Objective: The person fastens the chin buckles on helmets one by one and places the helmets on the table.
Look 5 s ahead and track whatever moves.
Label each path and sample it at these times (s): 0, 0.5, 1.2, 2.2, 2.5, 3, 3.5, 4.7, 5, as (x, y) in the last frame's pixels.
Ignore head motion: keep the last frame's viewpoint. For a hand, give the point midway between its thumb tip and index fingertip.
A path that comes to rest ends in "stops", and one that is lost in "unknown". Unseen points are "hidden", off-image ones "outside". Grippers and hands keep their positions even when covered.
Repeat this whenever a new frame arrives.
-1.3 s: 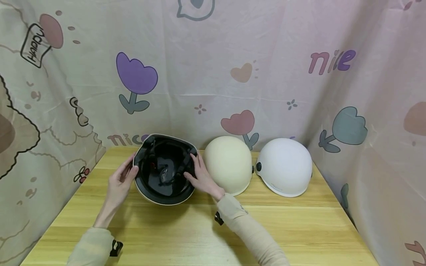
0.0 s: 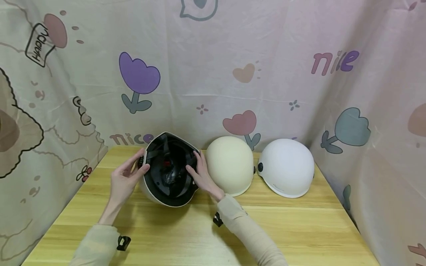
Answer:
light gray helmet: (169, 170) (171, 167) (172, 167) (170, 168) (168, 168) (164, 167) (161, 168) (177, 166) (176, 166)
left hand: (138, 160) (145, 157) (148, 156) (148, 158) (147, 156) (148, 153) (147, 152) (158, 152) (156, 153)
right hand: (186, 158) (177, 153) (164, 150) (159, 154) (158, 156) (164, 155) (173, 153) (190, 147) (186, 151)

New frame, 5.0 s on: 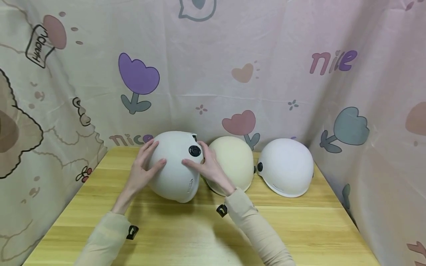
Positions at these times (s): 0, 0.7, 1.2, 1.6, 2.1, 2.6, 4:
light gray helmet: (175, 166) (170, 168) (168, 169) (165, 172) (162, 173) (161, 171) (156, 169)
left hand: (156, 153) (152, 154) (152, 159) (153, 161) (155, 164) (149, 166) (145, 169)
right hand: (186, 151) (182, 152) (181, 156) (180, 161) (175, 167) (178, 164) (173, 165)

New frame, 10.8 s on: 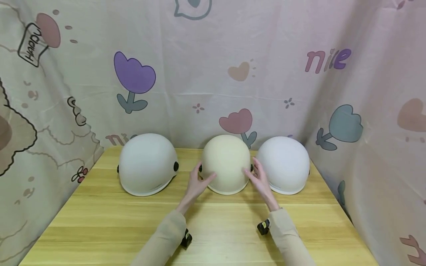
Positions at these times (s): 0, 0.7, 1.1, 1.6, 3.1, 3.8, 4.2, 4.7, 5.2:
cream helmet: (226, 164) (223, 167) (220, 170) (219, 173) (221, 171) (220, 170) (220, 169) (221, 168) (223, 166)
left hand: (203, 169) (200, 169) (196, 172) (193, 172) (190, 168) (191, 166) (190, 164) (193, 160) (198, 156)
right hand: (246, 164) (238, 165) (236, 166) (235, 166) (236, 168) (234, 166) (233, 165) (230, 163) (232, 161)

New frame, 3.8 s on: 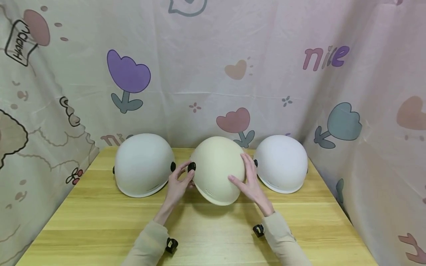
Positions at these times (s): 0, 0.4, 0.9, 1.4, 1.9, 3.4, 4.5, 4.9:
cream helmet: (218, 170) (218, 169) (218, 168) (220, 167) (223, 166) (228, 169) (219, 169) (217, 171)
left hand: (187, 167) (187, 164) (190, 160) (195, 157) (197, 153) (200, 171) (195, 173) (189, 170)
right hand: (232, 166) (231, 165) (228, 163) (229, 161) (229, 159) (235, 155) (236, 160) (236, 165)

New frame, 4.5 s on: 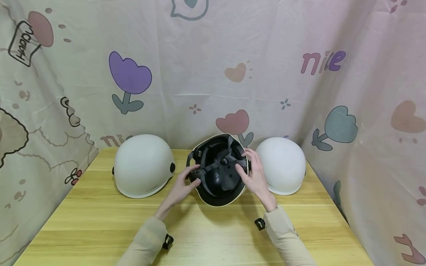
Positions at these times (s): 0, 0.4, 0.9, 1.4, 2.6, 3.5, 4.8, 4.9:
left hand: (195, 174) (189, 171) (186, 168) (187, 167) (189, 168) stops
right hand: (236, 161) (236, 165) (237, 169) (234, 169) (228, 172) (227, 180) stops

